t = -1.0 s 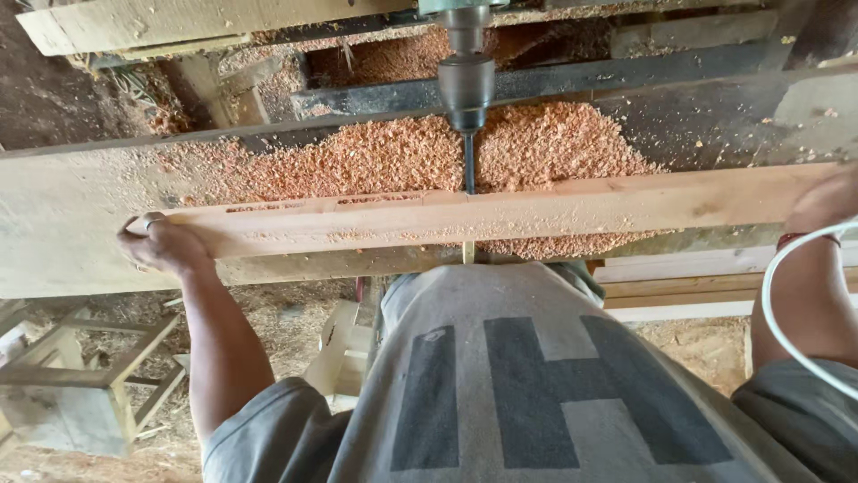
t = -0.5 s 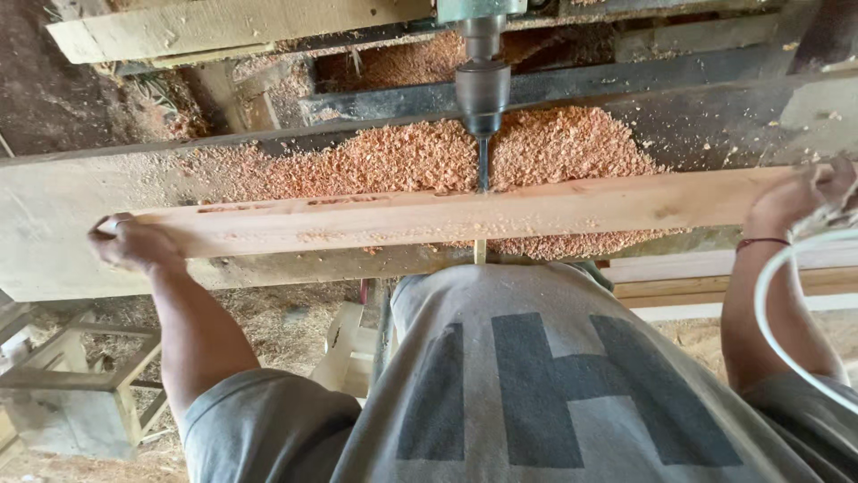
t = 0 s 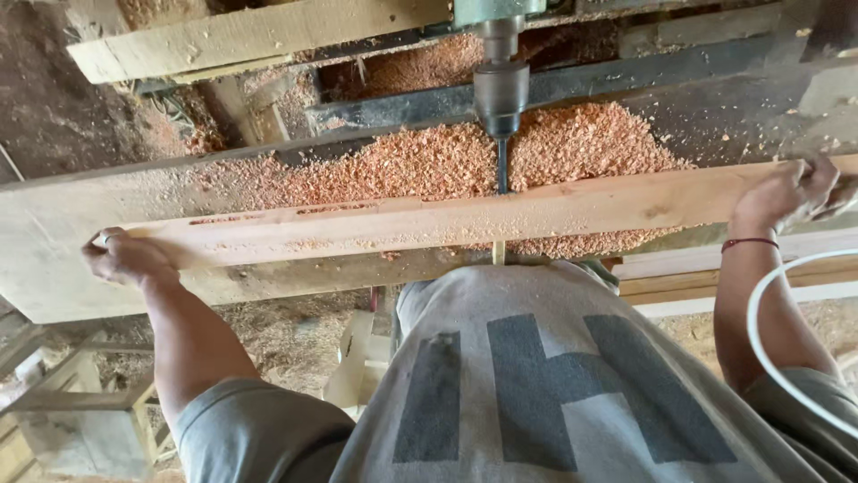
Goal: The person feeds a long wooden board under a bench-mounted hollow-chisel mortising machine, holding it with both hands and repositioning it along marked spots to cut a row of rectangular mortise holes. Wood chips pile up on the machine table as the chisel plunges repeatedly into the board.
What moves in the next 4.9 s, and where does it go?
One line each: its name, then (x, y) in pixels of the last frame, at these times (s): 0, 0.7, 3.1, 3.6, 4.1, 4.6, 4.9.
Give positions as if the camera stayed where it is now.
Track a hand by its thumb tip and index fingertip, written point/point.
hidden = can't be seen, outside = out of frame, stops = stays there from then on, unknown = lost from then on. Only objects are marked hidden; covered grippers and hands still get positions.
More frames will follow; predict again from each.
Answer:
long wooden board with mortise slots: (503, 217) (542, 209) (475, 210) (468, 235) (516, 238) (525, 243) (518, 245)
left hand: (92, 225)/(89, 218) (166, 225)/(159, 221) (239, 228)/(180, 287) (176, 234)/(120, 277) (272, 233)/(232, 249) (289, 245)/(259, 239) (291, 253)/(266, 242)
right hand: (805, 153)/(822, 132) outside (592, 142)/(621, 107) (568, 212)/(601, 166) (580, 213)/(601, 192) (642, 219)/(632, 193) (649, 217)/(636, 206)

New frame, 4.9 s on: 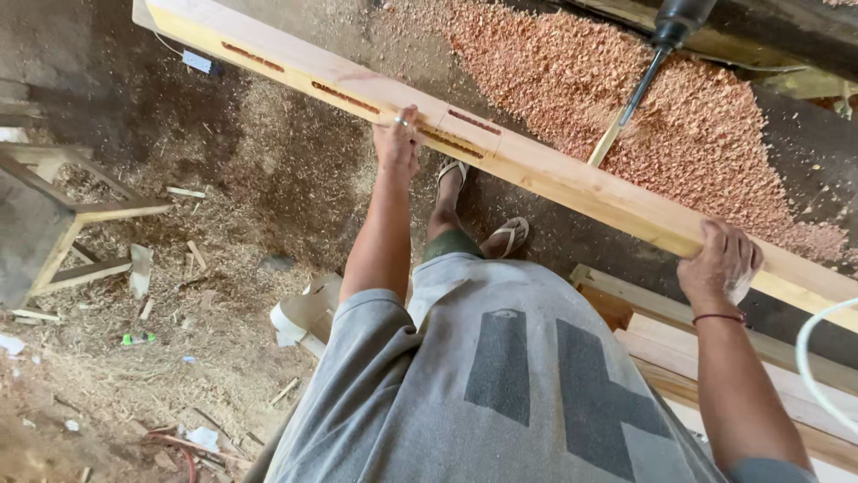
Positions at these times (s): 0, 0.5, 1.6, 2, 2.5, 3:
long wooden board with mortise slots: (597, 193) (554, 167) (569, 187) (541, 164) (537, 168) (528, 176)
left hand: (416, 87)/(384, 86) (362, 46)/(350, 48) (460, 161)/(458, 120) (443, 150)/(446, 97) (432, 135)/(451, 102) (419, 137)/(435, 114)
right hand: (703, 236)/(700, 216) (639, 218)/(643, 184) (700, 260)/(739, 229) (672, 227)/(705, 205) (696, 219)/(718, 223) (699, 245)/(716, 248)

